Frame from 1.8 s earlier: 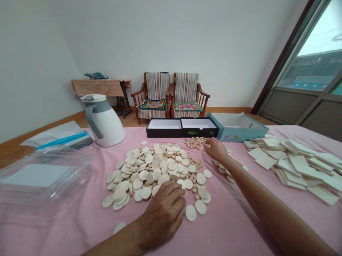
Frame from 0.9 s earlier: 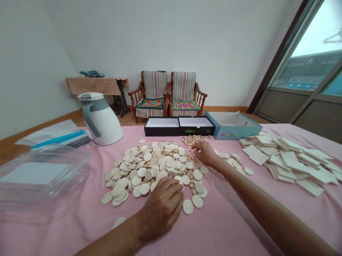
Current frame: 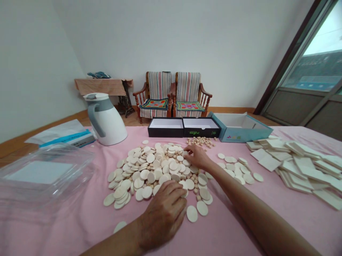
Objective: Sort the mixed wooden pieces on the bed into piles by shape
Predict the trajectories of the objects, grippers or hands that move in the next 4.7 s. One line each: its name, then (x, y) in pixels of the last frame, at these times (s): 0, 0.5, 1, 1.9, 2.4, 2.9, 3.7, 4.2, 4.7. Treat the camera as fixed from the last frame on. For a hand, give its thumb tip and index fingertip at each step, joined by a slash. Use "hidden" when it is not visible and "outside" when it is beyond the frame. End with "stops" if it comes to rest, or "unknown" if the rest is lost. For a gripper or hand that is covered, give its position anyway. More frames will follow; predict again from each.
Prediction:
round wooden disc: (186, 154) (207, 153) hidden hidden hidden hidden hidden hidden hidden
small wooden bead: hidden hidden hidden hidden hidden hidden (197, 164) (207, 145) hidden
right hand: (186, 155)/(183, 153) (207, 150)/(208, 157) (206, 165)/(200, 161) (205, 154)/(200, 154) (208, 153)/(205, 152) (202, 161)/(194, 159) (201, 165)/(198, 163) (210, 148)/(205, 145) (201, 165)/(198, 164)

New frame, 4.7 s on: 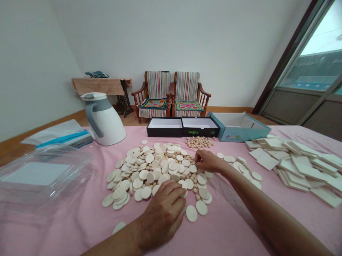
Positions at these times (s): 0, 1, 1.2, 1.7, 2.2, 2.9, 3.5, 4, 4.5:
small wooden bead: hidden (195, 161) (207, 145) hidden hidden hidden hidden hidden hidden
small wooden bead: hidden hidden hidden (193, 160) (196, 150) (205, 145) hidden hidden hidden
right hand: (200, 165)/(197, 163) (201, 161)/(197, 160) (209, 149)/(205, 146) (199, 162)/(194, 161) (200, 153)/(195, 151) (207, 147)/(205, 147) (212, 171)/(209, 171) (219, 164)/(217, 165) (211, 175)/(205, 170)

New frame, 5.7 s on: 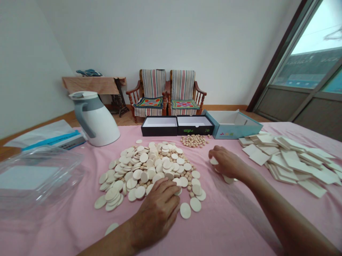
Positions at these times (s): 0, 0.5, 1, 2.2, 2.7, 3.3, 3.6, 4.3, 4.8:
round wooden disc: (201, 195) (201, 195) (201, 195) (201, 195) (201, 195) (211, 179) (214, 162) hidden hidden
right hand: (218, 164)/(211, 161) (200, 178)/(193, 173) (222, 159)/(217, 157) (196, 186)/(194, 179) (218, 164)/(213, 161) (215, 183)/(206, 176) (216, 163)/(212, 160) (205, 143)/(203, 142) (195, 165)/(191, 164)

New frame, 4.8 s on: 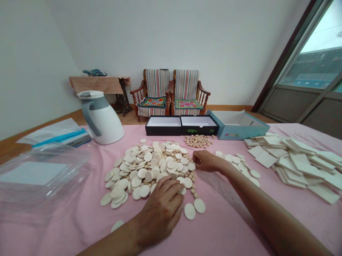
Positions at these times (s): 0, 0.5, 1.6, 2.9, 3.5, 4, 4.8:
small wooden bead: (194, 162) (195, 160) (206, 143) hidden hidden hidden hidden
small wooden bead: hidden hidden hidden (191, 157) (196, 140) hidden hidden
right hand: (199, 166)/(195, 164) (199, 164)/(195, 161) (206, 145)/(204, 142) (195, 160)/(192, 157) (198, 142)/(195, 139) (190, 149)/(185, 151) (191, 150)/(186, 152)

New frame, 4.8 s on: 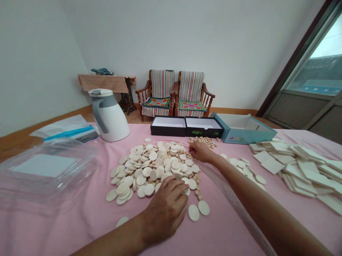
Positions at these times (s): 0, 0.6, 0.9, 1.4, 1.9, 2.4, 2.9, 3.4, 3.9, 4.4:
small wooden bead: hidden hidden (194, 158) (198, 150) (202, 148) hidden hidden hidden hidden hidden
small wooden bead: hidden hidden hidden hidden hidden (190, 155) (201, 144) hidden hidden hidden
small wooden bead: hidden hidden hidden hidden hidden hidden hidden (190, 158) (204, 142) hidden
right hand: (195, 151)/(190, 153) (196, 159)/(194, 158) (198, 159)/(195, 158) (200, 153)/(198, 153) (204, 150)/(202, 149) (192, 159)/(190, 155) (203, 147)/(200, 146) (193, 159)/(191, 159) (204, 144)/(201, 142) (198, 154)/(196, 154)

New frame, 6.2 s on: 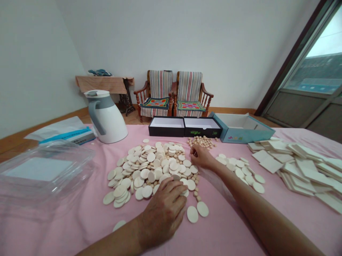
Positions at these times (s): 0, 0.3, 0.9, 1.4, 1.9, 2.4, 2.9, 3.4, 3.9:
right hand: (195, 156)/(192, 155) (195, 152)/(194, 154) (201, 166)/(198, 162) (203, 164)/(194, 152) (195, 168)/(185, 164) (208, 164)/(203, 160) (215, 167)/(211, 165) (198, 169)/(186, 161) (209, 162)/(205, 157)

